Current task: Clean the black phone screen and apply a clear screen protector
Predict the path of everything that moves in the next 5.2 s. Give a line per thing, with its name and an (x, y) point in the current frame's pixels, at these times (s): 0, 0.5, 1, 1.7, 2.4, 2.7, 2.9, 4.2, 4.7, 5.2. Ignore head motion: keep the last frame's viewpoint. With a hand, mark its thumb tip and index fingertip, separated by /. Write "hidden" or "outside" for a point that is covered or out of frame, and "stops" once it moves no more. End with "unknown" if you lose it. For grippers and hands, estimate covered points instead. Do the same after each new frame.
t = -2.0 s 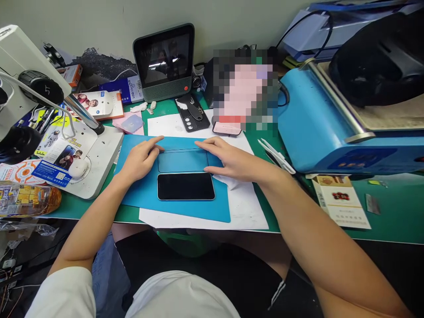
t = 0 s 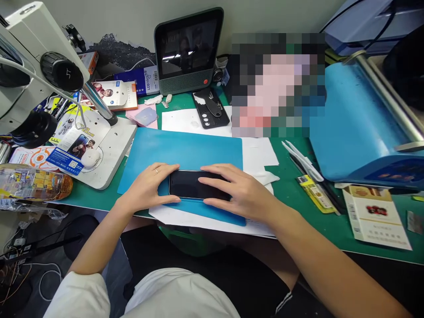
right hand: (205, 197)/(197, 183) (203, 198)/(194, 183) (203, 197)/(195, 183) (203, 198)/(196, 183) (204, 197)/(194, 184) (204, 197)/(194, 184) (204, 198)/(194, 184) (213, 198)/(205, 167) (213, 198)/(207, 168) (213, 197)/(205, 174)

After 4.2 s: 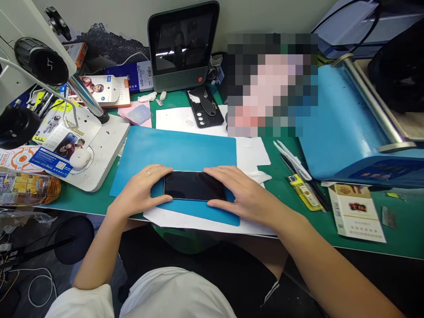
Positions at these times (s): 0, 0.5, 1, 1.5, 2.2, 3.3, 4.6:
left hand: (172, 196)/(174, 171) (173, 196)/(175, 170) (172, 196)/(175, 170) (172, 196)/(174, 170) (173, 196)/(175, 170) (173, 196)/(176, 170) (173, 199)/(172, 157)
right hand: (208, 199)/(201, 168) (209, 199)/(202, 169) (208, 198)/(201, 176) (208, 200)/(202, 180) (209, 200)/(202, 184) (208, 200)/(199, 178) (249, 180)/(244, 157)

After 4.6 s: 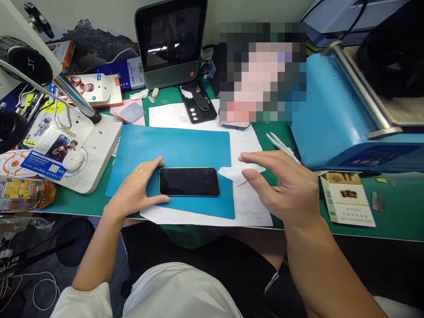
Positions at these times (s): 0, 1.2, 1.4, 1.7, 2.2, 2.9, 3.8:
left hand: (169, 197)/(165, 155) (167, 192)/(168, 160) (167, 192)/(168, 161) stops
right hand: (242, 173)/(235, 152) (210, 191)/(206, 167) (211, 193)/(206, 168) (213, 192)/(207, 170) (215, 193)/(208, 166) (213, 193)/(209, 169) (214, 193)/(210, 169)

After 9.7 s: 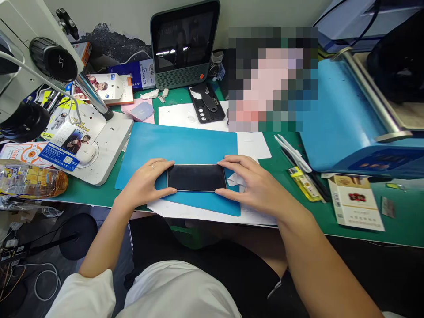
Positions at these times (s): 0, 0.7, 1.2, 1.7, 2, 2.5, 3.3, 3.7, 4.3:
small white cleaning wipe: (237, 179) (237, 179) (237, 179) (239, 175) (245, 174) (242, 182) stops
right hand: (216, 187)/(214, 164) (216, 188)/(214, 165) (240, 178)/(235, 156) (242, 173)/(230, 173) (250, 172)/(235, 167) (220, 188)/(217, 160) (222, 185)/(217, 162) stops

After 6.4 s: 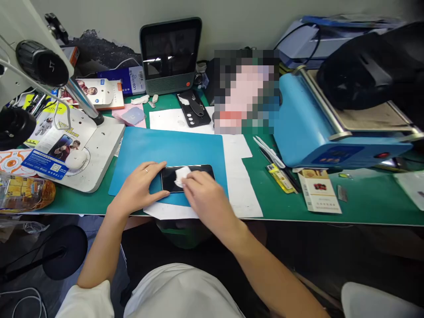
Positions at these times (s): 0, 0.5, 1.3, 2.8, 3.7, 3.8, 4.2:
small white cleaning wipe: (182, 177) (210, 172) (199, 164) (183, 167) (189, 174) (183, 172) (175, 175)
right hand: (185, 183)/(178, 190) (211, 177)/(204, 180) (201, 168)/(194, 174) (186, 174)/(181, 176) (193, 180)/(185, 182) (190, 178)/(184, 182) (178, 181)/(174, 185)

